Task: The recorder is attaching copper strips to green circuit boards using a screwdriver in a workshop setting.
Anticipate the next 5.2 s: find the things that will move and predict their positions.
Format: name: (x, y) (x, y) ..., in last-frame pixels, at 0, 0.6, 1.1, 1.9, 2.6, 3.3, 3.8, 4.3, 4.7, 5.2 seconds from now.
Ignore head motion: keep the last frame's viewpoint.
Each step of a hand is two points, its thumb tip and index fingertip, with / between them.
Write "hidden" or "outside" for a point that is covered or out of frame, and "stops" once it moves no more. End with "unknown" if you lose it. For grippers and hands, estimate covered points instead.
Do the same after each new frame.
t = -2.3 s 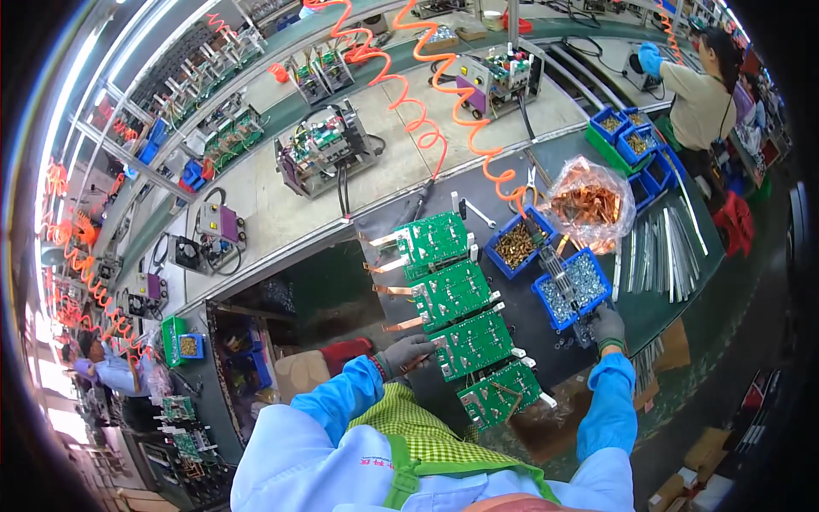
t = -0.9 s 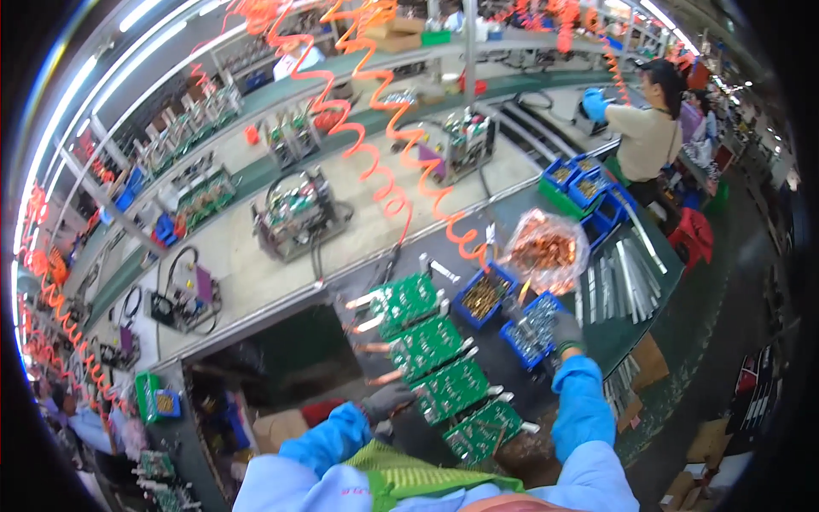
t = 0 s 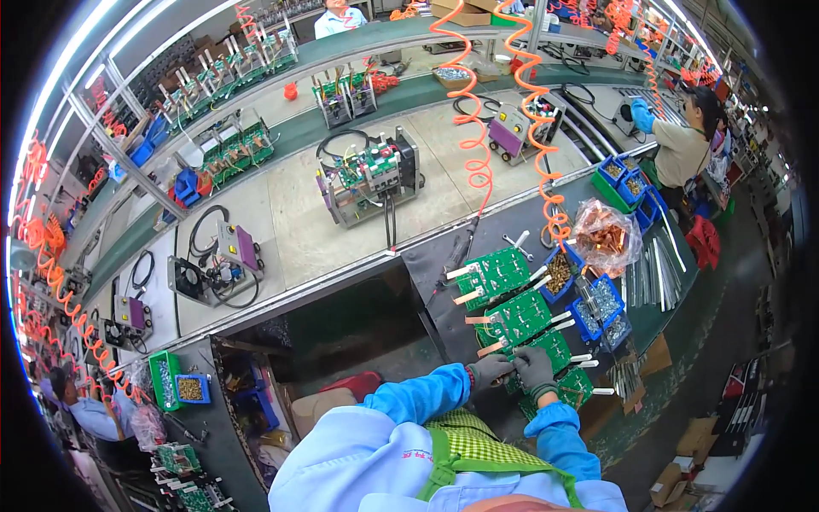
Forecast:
flat copper strip: hidden hidden hidden hidden hidden hidden hidden hidden (572, 382) (539, 405)
left hand: (515, 364)/(513, 372) (517, 362)/(513, 372) (516, 364)/(513, 372) (513, 368)/(512, 372) (510, 368)/(515, 371) (506, 382)/(507, 385) (510, 357)/(511, 360) (462, 383)/(464, 380) (504, 392)/(505, 395) (510, 368)/(513, 373)
right hand: (517, 360)/(519, 354) (517, 363)/(519, 357) (517, 364)/(519, 360) (517, 361)/(519, 354) (514, 360)/(521, 360) (508, 380)/(518, 370) (514, 360)/(521, 355) (570, 388)/(576, 382) (574, 384)/(576, 378) (543, 400)/(544, 397)

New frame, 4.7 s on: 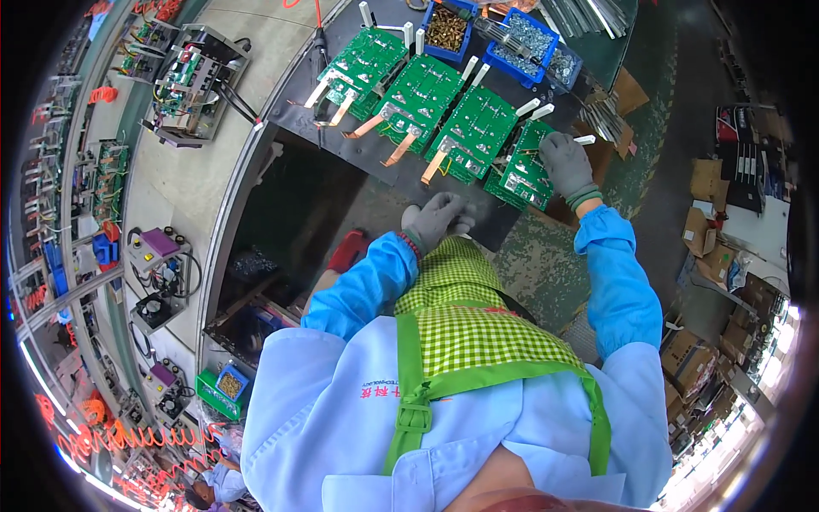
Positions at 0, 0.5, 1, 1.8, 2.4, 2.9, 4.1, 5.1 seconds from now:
flat copper strip: (543, 154) (508, 204) (476, 188) (475, 172) (487, 165) (490, 163) (470, 195) (468, 196)
left hand: (459, 201)/(464, 202) (454, 165)/(460, 169) (468, 178)/(479, 176) (480, 165)/(481, 177) (493, 158)/(493, 172) (492, 158)/(493, 170) (479, 176)/(479, 183) (476, 179)/(478, 183)
right hand: (546, 155)/(546, 147) (509, 197)/(510, 191) (481, 191)/(478, 197) (573, 122)/(565, 119) (572, 63)/(570, 56) (566, 38)/(564, 35) (488, 169)/(486, 159) (480, 167)/(481, 159)

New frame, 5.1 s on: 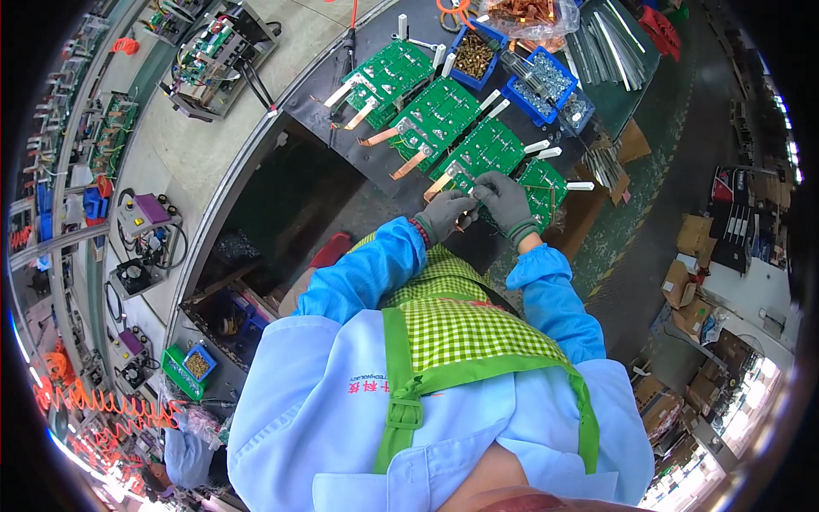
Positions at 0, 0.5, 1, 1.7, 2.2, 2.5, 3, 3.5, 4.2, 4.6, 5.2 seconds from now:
right hand: (481, 190)/(482, 183) (481, 193)/(481, 187) (479, 194)/(482, 190) (479, 190)/(483, 186) (480, 199)/(481, 192) (481, 201)/(482, 194) (486, 205)/(480, 198) (482, 198)/(481, 188) (480, 199)/(484, 192) (478, 197)/(491, 196) (501, 199)/(494, 186)

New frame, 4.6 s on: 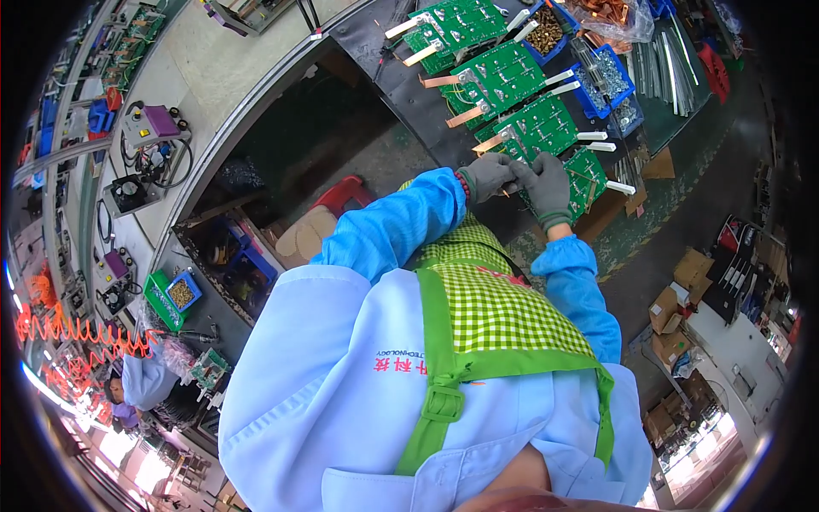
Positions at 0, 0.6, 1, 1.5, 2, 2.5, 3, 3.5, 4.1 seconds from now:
flat copper strip: (591, 193) (591, 193) (591, 193) (591, 193) (591, 193) (591, 193) (591, 193) (591, 193) (570, 224)
left hand: (516, 179)/(525, 180) (523, 174)/(524, 175) (525, 165)/(527, 169) (478, 183)/(485, 188) (502, 228)/(498, 225) (522, 242)/(517, 235) (555, 231)/(567, 243) (506, 220)/(510, 219) (536, 184)/(540, 189)
right hand: (523, 167)/(536, 170) (548, 175)/(544, 160) (553, 175)/(548, 164) (583, 34)/(576, 22) (563, 28)/(559, 24) (589, 34)/(586, 24) (555, 267)/(556, 247) (582, 214)/(589, 206) (585, 219)/(586, 215)

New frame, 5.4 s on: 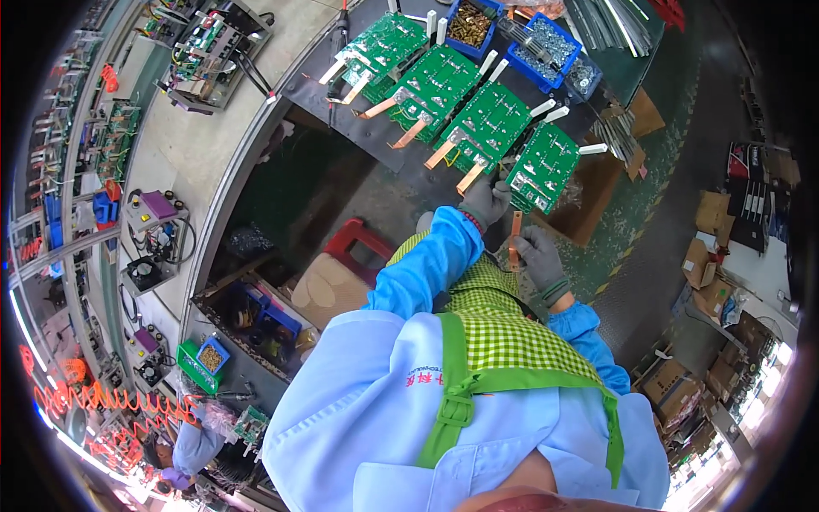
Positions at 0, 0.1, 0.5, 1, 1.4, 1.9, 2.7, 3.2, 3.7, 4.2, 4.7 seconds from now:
flat copper strip: (516, 238) (511, 240) (515, 238) (514, 225) (515, 197) (506, 184) hidden hidden hidden hidden (498, 212)
left hand: (494, 169)/(501, 171) (487, 175)/(497, 179) (493, 189)/(497, 200) (504, 177)/(510, 184) (505, 179)/(516, 183) (517, 176)/(517, 183) (527, 164)/(527, 174) (531, 182)/(529, 185) (536, 182)/(533, 192) (521, 193)/(517, 205) (515, 197)/(514, 206)
right hand: (516, 239)/(516, 244) (514, 239)/(514, 243) (516, 238)/(516, 240) (515, 228)/(510, 231) (517, 201)/(511, 204) (603, 132)/(597, 129) (590, 49)/(589, 47) (565, 36)/(560, 35) (572, 44)/(569, 45) (571, 145)/(568, 138) (515, 192)/(517, 185)

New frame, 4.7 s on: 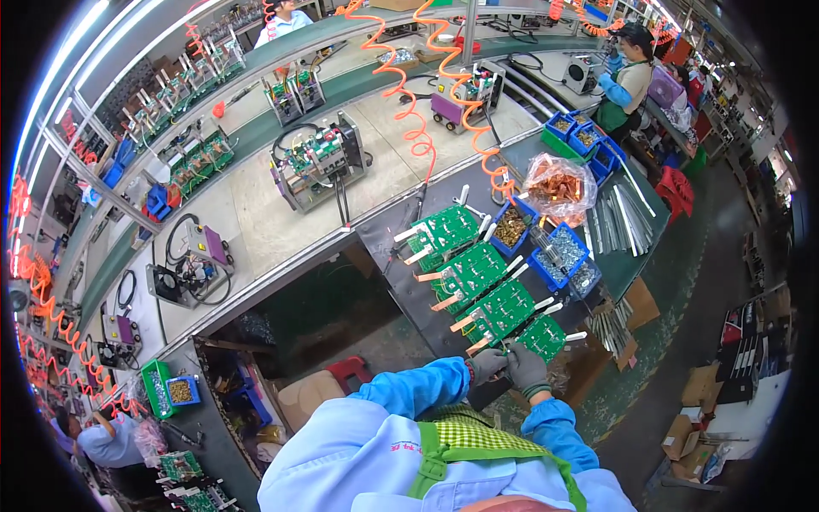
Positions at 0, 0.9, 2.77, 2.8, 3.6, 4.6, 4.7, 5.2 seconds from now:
flat copper strip: (496, 369) (513, 376) stops
right hand: (513, 354)/(516, 350) (529, 366)/(530, 360) (522, 363)/(523, 358) stops

